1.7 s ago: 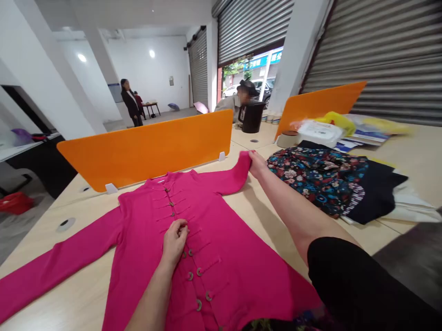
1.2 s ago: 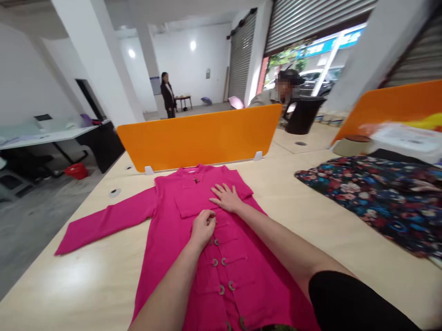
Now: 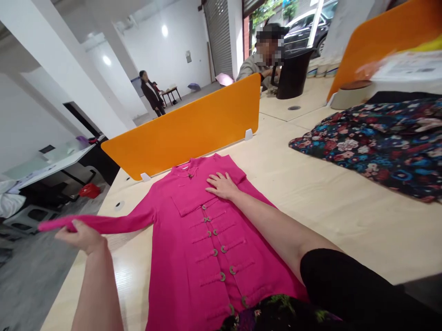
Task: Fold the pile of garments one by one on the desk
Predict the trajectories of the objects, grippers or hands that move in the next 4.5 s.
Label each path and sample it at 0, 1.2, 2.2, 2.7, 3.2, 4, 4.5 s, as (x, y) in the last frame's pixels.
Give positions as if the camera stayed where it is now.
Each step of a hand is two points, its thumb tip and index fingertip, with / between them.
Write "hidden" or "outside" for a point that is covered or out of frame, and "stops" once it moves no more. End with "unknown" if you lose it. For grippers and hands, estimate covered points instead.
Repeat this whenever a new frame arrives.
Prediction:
right hand: (206, 188)/(206, 180) (222, 179)/(217, 175) (203, 193)/(202, 182) (208, 196)/(207, 185) (205, 202)/(204, 191) (216, 191)/(217, 179) (217, 221)/(211, 206)

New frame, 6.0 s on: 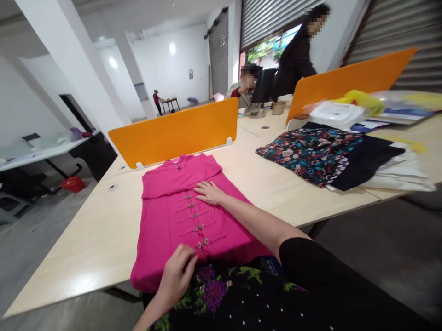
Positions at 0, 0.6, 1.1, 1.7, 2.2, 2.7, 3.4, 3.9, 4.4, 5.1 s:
magenta buttoned shirt: (193, 211) (193, 211) (194, 217) (193, 215) (194, 228) (186, 212) (181, 186) (187, 207) (189, 213) (187, 205)
left hand: (191, 260)/(195, 259) (178, 236)/(177, 232) (169, 278)/(166, 272) (147, 278)/(144, 269) (125, 328)/(123, 292) (106, 244)/(110, 238) (152, 219)/(158, 206) (142, 250)/(156, 234) (160, 185)/(162, 181) (161, 183)/(161, 182)
right hand: (196, 197)/(193, 189) (292, 245)/(288, 243) (251, 254)/(240, 240) (250, 232)/(245, 226) (281, 261)/(261, 237) (238, 183)/(235, 189) (217, 189)/(211, 179) unknown

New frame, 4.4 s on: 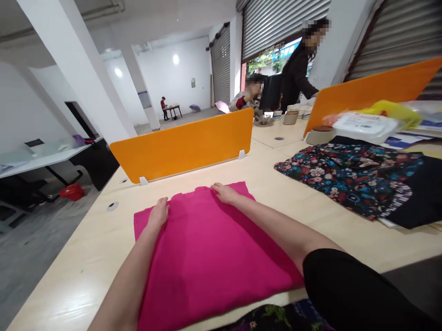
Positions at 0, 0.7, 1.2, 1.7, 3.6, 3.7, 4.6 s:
magenta buttoned shirt: (205, 248) (203, 238) (200, 245) (200, 245) (184, 281) (187, 281) (193, 314)
left hand: (168, 205)/(170, 200) (168, 202)/(168, 200) (158, 216)/(157, 208) (157, 235)/(159, 223) (130, 298)/(140, 291) (129, 288)/(138, 285) outside
right hand: (219, 193)/(211, 190) (219, 187)/(217, 188) (216, 205)/(213, 196) (230, 202)/(228, 192) (210, 250)/(203, 240) (209, 252)/(199, 235) (223, 268)/(221, 260)

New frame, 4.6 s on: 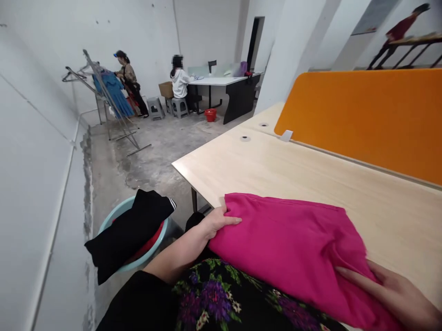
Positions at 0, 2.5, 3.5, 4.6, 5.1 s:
dark floral blouse: hidden hidden (309, 192) (321, 209) (333, 247)
left hand: (243, 218)/(241, 210) (329, 207)/(321, 205) (321, 201)/(318, 199) (288, 199)/(285, 183) (263, 197)/(262, 189)

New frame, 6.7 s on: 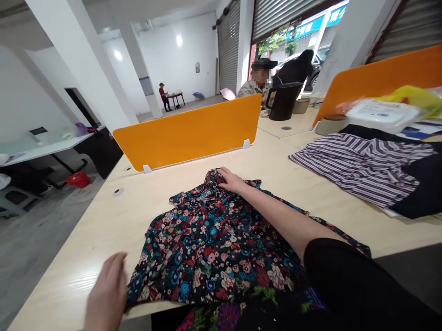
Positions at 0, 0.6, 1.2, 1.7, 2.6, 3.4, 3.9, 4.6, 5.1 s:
dark floral blouse: (218, 244) (218, 237) (222, 234) (220, 212) (226, 222) (223, 232) (223, 232) (212, 230) (210, 224)
left hand: (126, 271)/(131, 247) (145, 213)/(148, 213) (157, 212)/(157, 213) (144, 168)/(140, 164) (155, 205)/(153, 196) (178, 207)/(178, 197) (178, 284)/(182, 264) (199, 240)/(200, 220) (179, 200)/(178, 190)
right hand: (220, 184)/(216, 170) (243, 173)/(237, 172) (230, 188)/(225, 187) (214, 143)/(215, 133) (250, 181)/(252, 170) (220, 209)/(218, 196) (265, 253)/(256, 238) (256, 182)/(256, 178) (242, 170)/(241, 168)

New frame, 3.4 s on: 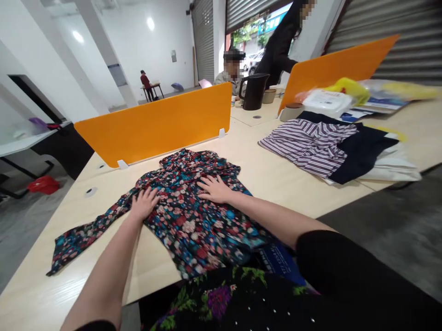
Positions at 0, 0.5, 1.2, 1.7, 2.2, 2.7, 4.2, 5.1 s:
dark floral blouse: (197, 211) (197, 211) (190, 216) (190, 211) stops
left hand: (158, 199)/(157, 190) (160, 271)/(163, 252) (178, 227)/(179, 209) (158, 193)/(156, 183) (151, 194)/(148, 184) stops
right hand: (198, 197)/(197, 184) (236, 229)/(229, 217) (230, 168)/(230, 165) (218, 158)/(217, 156) (224, 147)/(223, 149) (200, 160)/(200, 159) (221, 166)/(222, 168) (234, 157)/(233, 156)

